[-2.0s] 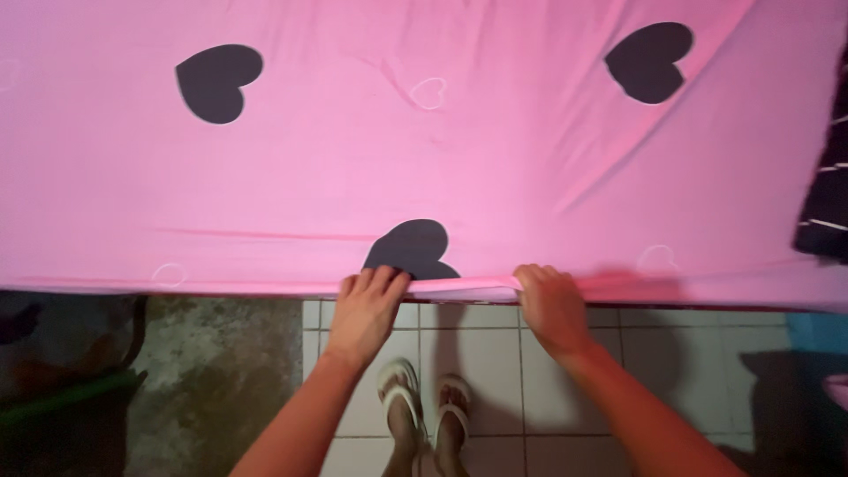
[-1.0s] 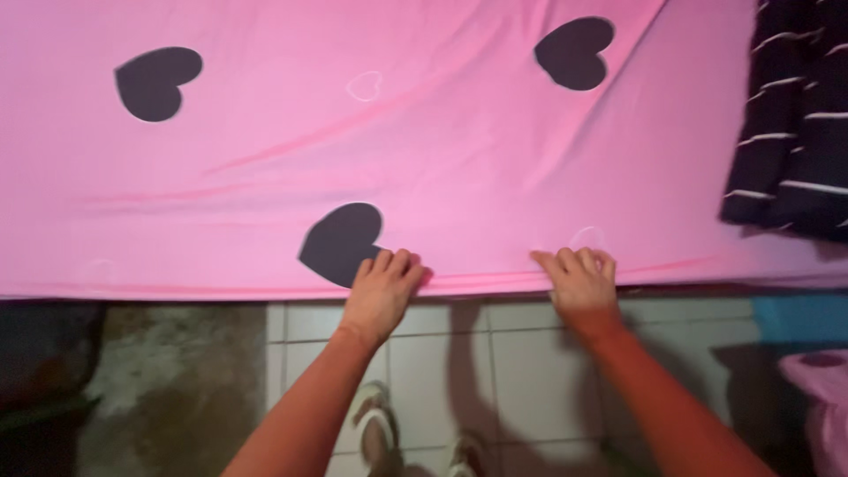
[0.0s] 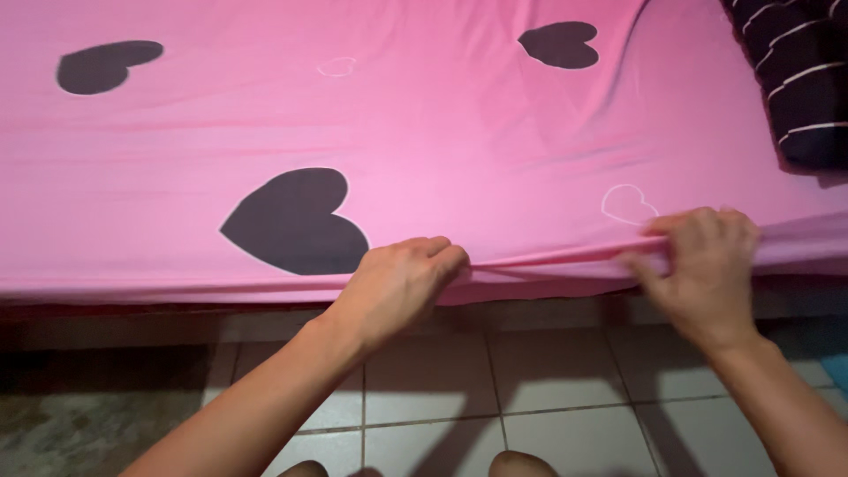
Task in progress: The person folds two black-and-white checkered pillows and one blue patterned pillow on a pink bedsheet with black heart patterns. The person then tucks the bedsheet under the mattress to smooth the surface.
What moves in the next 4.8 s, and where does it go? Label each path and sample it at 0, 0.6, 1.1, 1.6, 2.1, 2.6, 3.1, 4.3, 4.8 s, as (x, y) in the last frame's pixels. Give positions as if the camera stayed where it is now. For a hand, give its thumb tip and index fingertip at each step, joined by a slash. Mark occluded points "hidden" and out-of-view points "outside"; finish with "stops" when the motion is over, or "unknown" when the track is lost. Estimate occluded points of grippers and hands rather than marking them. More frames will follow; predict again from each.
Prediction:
pink bedsheet with black hearts: (391, 146) (385, 152) (379, 155) (375, 156) (377, 160) (383, 165) (387, 143) (381, 141) (392, 145)
left hand: (438, 274)/(444, 269) (380, 312)/(406, 280) (379, 303)/(404, 276) (378, 342)/(394, 311) (391, 327)/(402, 294) (365, 256)/(386, 256) (367, 228)/(375, 232) (276, 235)/(305, 214) (228, 259)/(265, 226)
right hand: (619, 256)/(644, 236) (541, 322)/(544, 306) (536, 289)/(523, 272) (526, 293)/(517, 279) (514, 314)/(504, 300) (505, 300)/(486, 289) (500, 282)/(490, 256) (573, 219)/(550, 202) (583, 249)/(546, 239)

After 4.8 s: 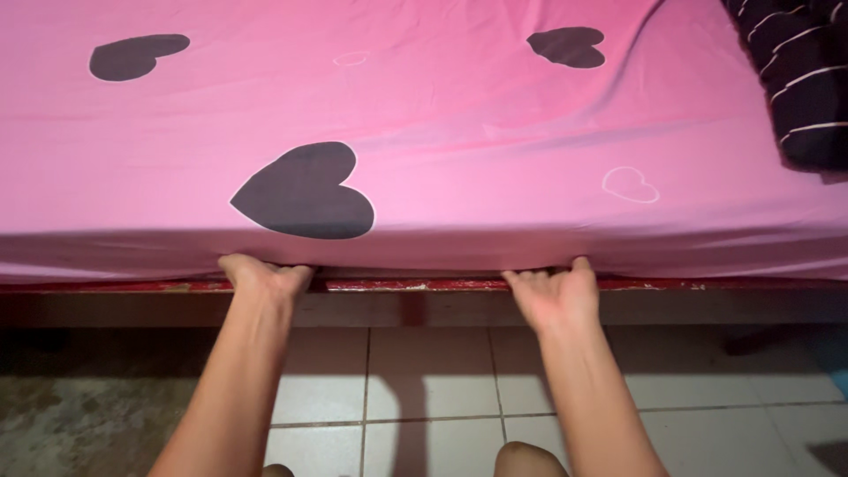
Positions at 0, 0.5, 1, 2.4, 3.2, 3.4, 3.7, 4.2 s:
pink bedsheet with black hearts: (398, 135) (395, 139) (362, 137) (242, 198) (252, 162) (254, 167) (226, 158) (186, 160)
left hand: (228, 242)/(268, 213) (228, 247)/(261, 245) (208, 270)/(165, 213) (138, 304)/(145, 290) outside (3, 290)/(4, 296) (7, 295)/outside outside
right hand: (585, 247)/(548, 238) (593, 236)/(549, 230) (337, 314)/(323, 291) (219, 319)/(175, 294) (200, 309)/(195, 301) (198, 306)/(202, 300) (195, 302)/(201, 297) (190, 303)/(182, 296)

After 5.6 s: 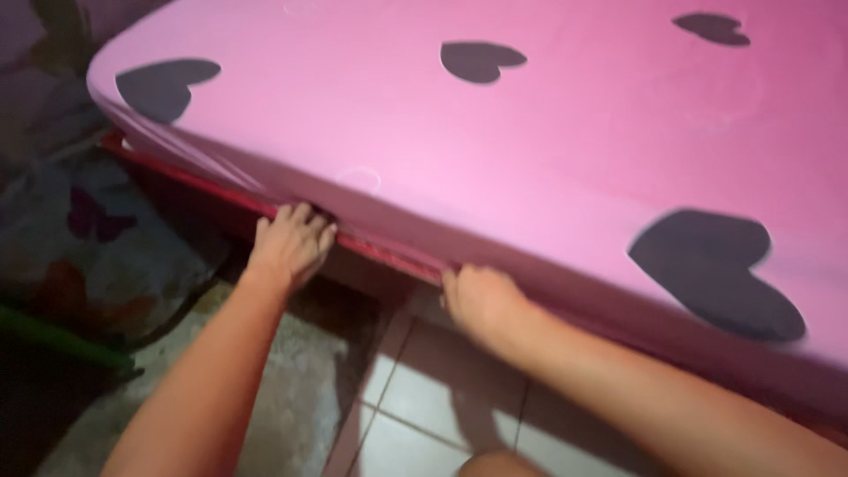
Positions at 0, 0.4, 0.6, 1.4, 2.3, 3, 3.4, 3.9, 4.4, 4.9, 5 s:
pink bedsheet with black hearts: (504, 152) (483, 136) (461, 145) (456, 167) (471, 153) (461, 159) stops
left hand: (334, 230)/(323, 225) (342, 271)/(330, 266) (337, 275)/(328, 266) (299, 207)/(318, 212) (291, 187)/(317, 175) (301, 218)/(323, 204) (299, 212)/(306, 207) (218, 198)/(260, 180) (209, 176)/(231, 180) (203, 192)/(210, 190) (202, 186)/(208, 184)
right hand: (447, 292)/(458, 284) (410, 301)/(417, 299) (394, 302)/(404, 293) (414, 290)/(429, 284) (460, 273)/(458, 263) (475, 272)/(466, 267) (489, 272)/(477, 258) (498, 280)/(480, 259) stops

